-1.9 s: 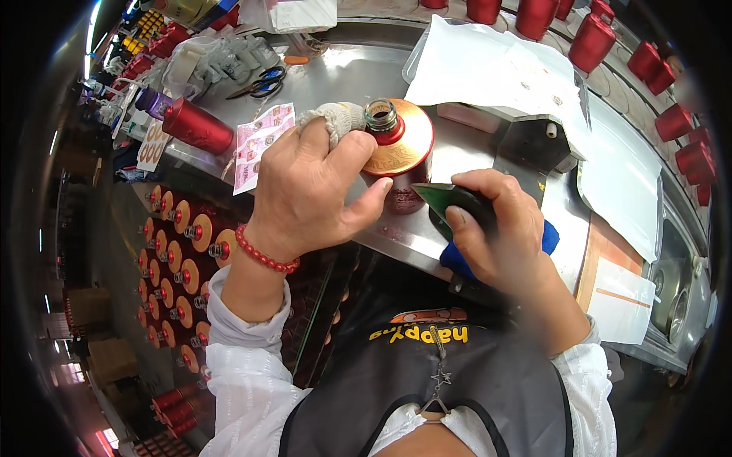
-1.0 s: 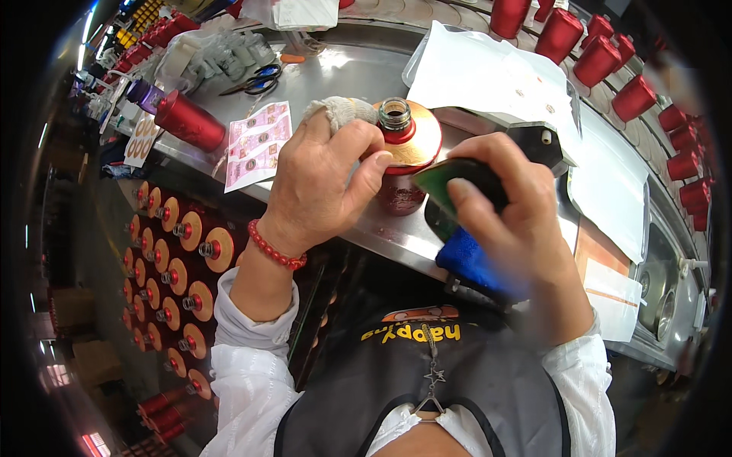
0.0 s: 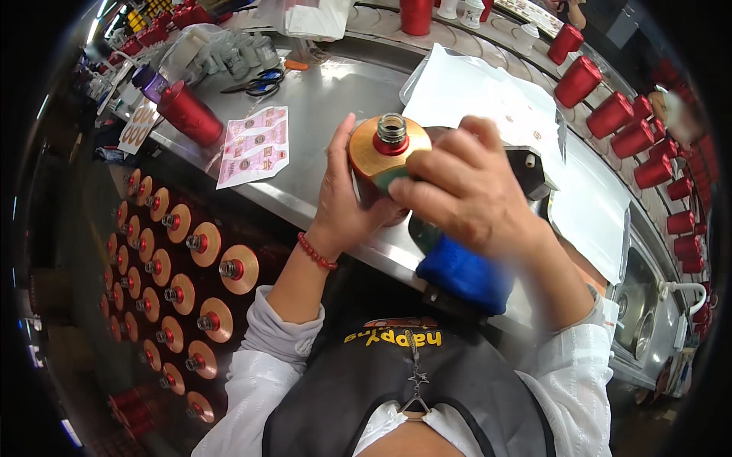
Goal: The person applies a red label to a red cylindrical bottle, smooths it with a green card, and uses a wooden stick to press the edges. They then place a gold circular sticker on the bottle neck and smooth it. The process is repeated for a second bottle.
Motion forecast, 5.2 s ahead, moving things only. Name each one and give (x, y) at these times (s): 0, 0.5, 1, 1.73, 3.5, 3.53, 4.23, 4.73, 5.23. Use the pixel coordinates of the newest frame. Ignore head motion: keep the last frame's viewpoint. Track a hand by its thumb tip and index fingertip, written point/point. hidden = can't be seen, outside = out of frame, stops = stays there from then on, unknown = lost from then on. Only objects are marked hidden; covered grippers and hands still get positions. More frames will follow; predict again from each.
red bottle with gold shoulder: (387, 167) (388, 160) (380, 155) (393, 153) (386, 161) (385, 156) (386, 158) (386, 147) (386, 149)
green scraper card: (395, 179) (445, 157) (443, 137) (439, 109) (370, 115) (365, 111) (431, 178) (371, 172) (437, 176)
left hand: (411, 205)/(353, 120) (402, 193)/(357, 124) (381, 197)/(392, 177) (422, 178)/(363, 118) (393, 187)/(375, 123) (392, 187)/(376, 123) (421, 190)/(353, 126) (425, 182)/(352, 137) (399, 211)/(408, 195)
right hand: (422, 213)/(424, 203) (453, 133)/(458, 128) (427, 145)/(401, 116) (434, 94)/(441, 81) (352, 108)/(344, 98) (350, 113)/(341, 105) (433, 193)/(426, 169) (393, 195)/(374, 179) (438, 176)/(423, 123)

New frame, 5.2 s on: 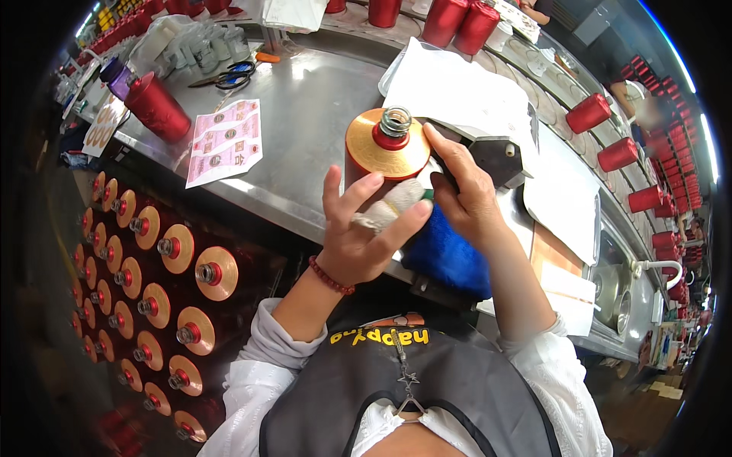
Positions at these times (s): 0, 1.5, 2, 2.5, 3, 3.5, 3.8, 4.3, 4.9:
red bottle with gold shoulder: (387, 152) (504, 211) (499, 209) (496, 218) (493, 221) (490, 222) (502, 228) (502, 221) (506, 218)
green scraper card: (439, 183) hidden hidden hidden (659, 241) (635, 249) (607, 240) (568, 229) (533, 221)
printed 1698 label decal: hidden (500, 131) (498, 127) (568, 101) (596, 245) (569, 264) (496, 228) (503, 228) (505, 227)
left hand: (400, 218)/(417, 205) (491, 197)/(475, 163) (486, 197)/(473, 161) (460, 297)/(461, 199) (459, 281)/(471, 204) (457, 284)/(471, 203) (485, 267)/(484, 190) (499, 197)/(484, 152) (498, 230)/(509, 190)
right hand: (438, 182)/(429, 128) (498, 106)/(505, 102) (496, 90)/(498, 91) (580, 94)/(586, 98) (637, 235)/(647, 234) (612, 236)/(614, 225) (521, 173)/(525, 171) (519, 205)/(530, 183) (498, 231)/(517, 193)

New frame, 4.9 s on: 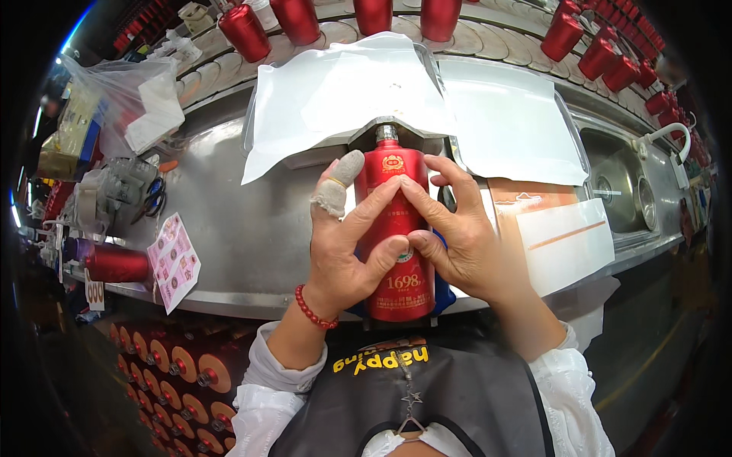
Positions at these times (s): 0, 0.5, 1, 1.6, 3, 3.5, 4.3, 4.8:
green scraper card: (447, 200) (451, 216) hidden hidden (464, 240) (444, 216) (413, 183) (440, 258)
green scraper card: (317, 247) (317, 247) (317, 247) (317, 247) (317, 247) (329, 240) (365, 188) (359, 255)
left hand: (404, 238)/(392, 184) (402, 263)/(376, 192) (400, 296)/(357, 210) (364, 198)/(350, 161) (393, 296)/(349, 195) (329, 242)/(311, 221) (366, 168)/(355, 156) (354, 245)/(346, 233)
right hand: (411, 235)/(403, 183) (414, 255)/(415, 193) (427, 325)/(418, 290) (416, 250)/(414, 198) (442, 250)/(443, 216) (405, 197)/(414, 195) (410, 168)/(413, 146) (437, 248)/(442, 224)

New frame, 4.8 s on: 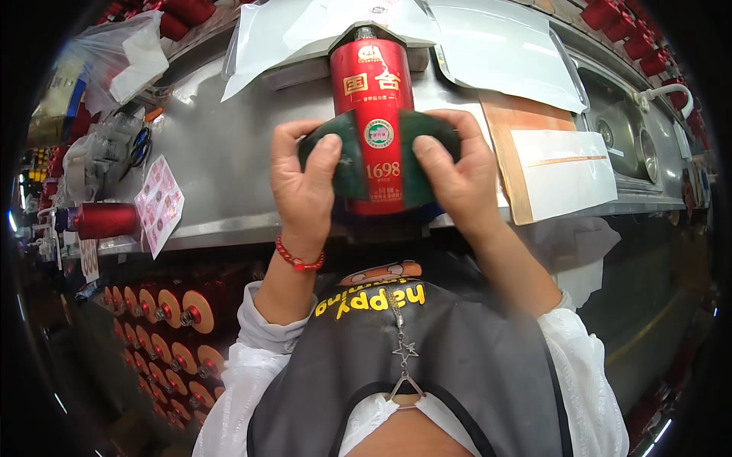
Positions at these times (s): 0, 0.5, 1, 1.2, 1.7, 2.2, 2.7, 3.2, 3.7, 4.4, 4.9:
green scraper card: (426, 154) (396, 173) (362, 81) hidden hidden hidden (508, 184) hidden hidden hidden hidden
green scraper card: (337, 154) (329, 172) (313, 130) (304, 140) (298, 144) stops
thin gold strip decal: (566, 160) (566, 160) (566, 160) (566, 160) (566, 160) (554, 161) (446, 228) (387, 203) stops
left hand: (330, 139)/(322, 129) (318, 158)/(313, 141) (310, 116)/(304, 105) (301, 126)/(297, 121) (283, 130)/(280, 105) (362, 217)/(314, 133) (424, 246)/(418, 173) (354, 201)/(350, 205) (349, 195)/(348, 203) (360, 200)/(347, 207) (360, 197)/(346, 204)
right hand: (421, 142)/(426, 119) (420, 189)/(410, 177) (358, 82)/(356, 68) (366, 91)/(365, 90) (545, 158)/(537, 140) (557, 167)/(556, 160) (473, 225)/(478, 217) (409, 201)/(426, 195) (418, 199)/(432, 197) (418, 199)/(431, 196) (411, 202)/(433, 202)

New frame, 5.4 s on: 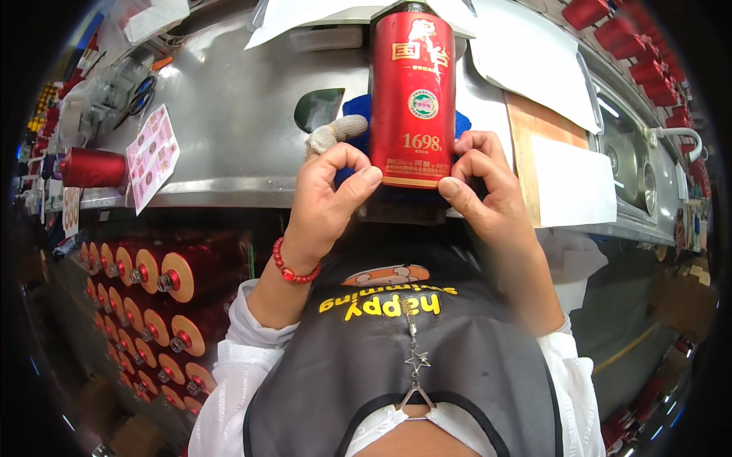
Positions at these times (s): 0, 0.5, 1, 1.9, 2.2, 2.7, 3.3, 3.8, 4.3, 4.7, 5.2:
printed 1698 label decal: (422, 103) (422, 103) (422, 103) (421, 103) (414, 102) (406, 101) (385, 98) hidden hidden hidden hidden
thin gold strip decal: (409, 182) (400, 182) (395, 182) (447, 186) (460, 188) (468, 187) (469, 187) (462, 186) (462, 186) (458, 186) (464, 186)
left hand: (375, 169)/(365, 179) (373, 170)/(368, 176) (370, 205)/(366, 170) (385, 198)/(410, 200) (381, 201)/(402, 216) (387, 196)/(406, 208) (387, 198)/(405, 208) (380, 200)/(401, 206) (388, 199)/(406, 206) (385, 200)/(404, 207) (394, 202)/(411, 208)
right hand: (438, 186)/(456, 187) (441, 185)/(459, 188) (445, 187)/(466, 188) (451, 191)/(463, 189) (463, 191)/(471, 192) (464, 190)/(475, 192) (471, 187)/(474, 191) (465, 188)/(474, 192) (458, 186)/(467, 188) (454, 186)/(463, 186) (451, 187)/(461, 187)

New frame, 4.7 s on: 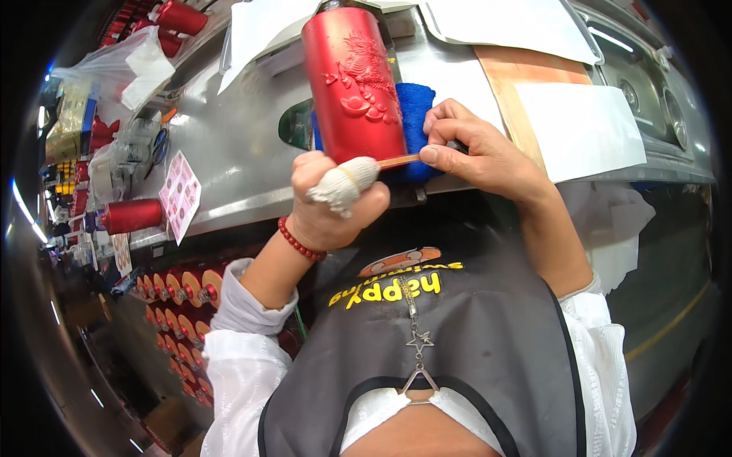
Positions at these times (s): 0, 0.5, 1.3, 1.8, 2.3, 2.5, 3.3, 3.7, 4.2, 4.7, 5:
red bottle with gold shoulder: (352, 87) (354, 87) (350, 91) (352, 90) (352, 89) (351, 89) (353, 91) (354, 91) (355, 82) (366, 74) (358, 74)
green scraper card: (457, 146) hidden hidden hidden hidden hidden (459, 169) (456, 173) (405, 169) (432, 170) (443, 140)
printed 1698 label decal: hidden hidden hidden hidden hidden hidden hidden hidden hidden (376, 44) (342, 61)
thin gold strip decal: (398, 161) (406, 160) (367, 168) (380, 167) (383, 166) (382, 167) (394, 164) (386, 164) (368, 170) (380, 161) hidden
left hand: (364, 191)/(377, 193) (372, 191)/(385, 193) (365, 173)/(338, 138) (367, 159)/(321, 103) (370, 162)/(314, 107) (365, 166)/(312, 116) (376, 193)/(391, 188) (372, 164)/(336, 109) (376, 173)/(351, 112) (394, 166)/(347, 107) (394, 163)/(335, 106)
right hand: (423, 161)/(439, 158) (421, 162)/(438, 160) (431, 164)/(426, 142) (423, 187)/(399, 159) (423, 187)/(397, 158) (423, 188)/(397, 159) (443, 170)/(440, 121) (458, 158)/(454, 129) (403, 144)/(403, 126) (430, 140)/(427, 129) (437, 136)/(431, 128)

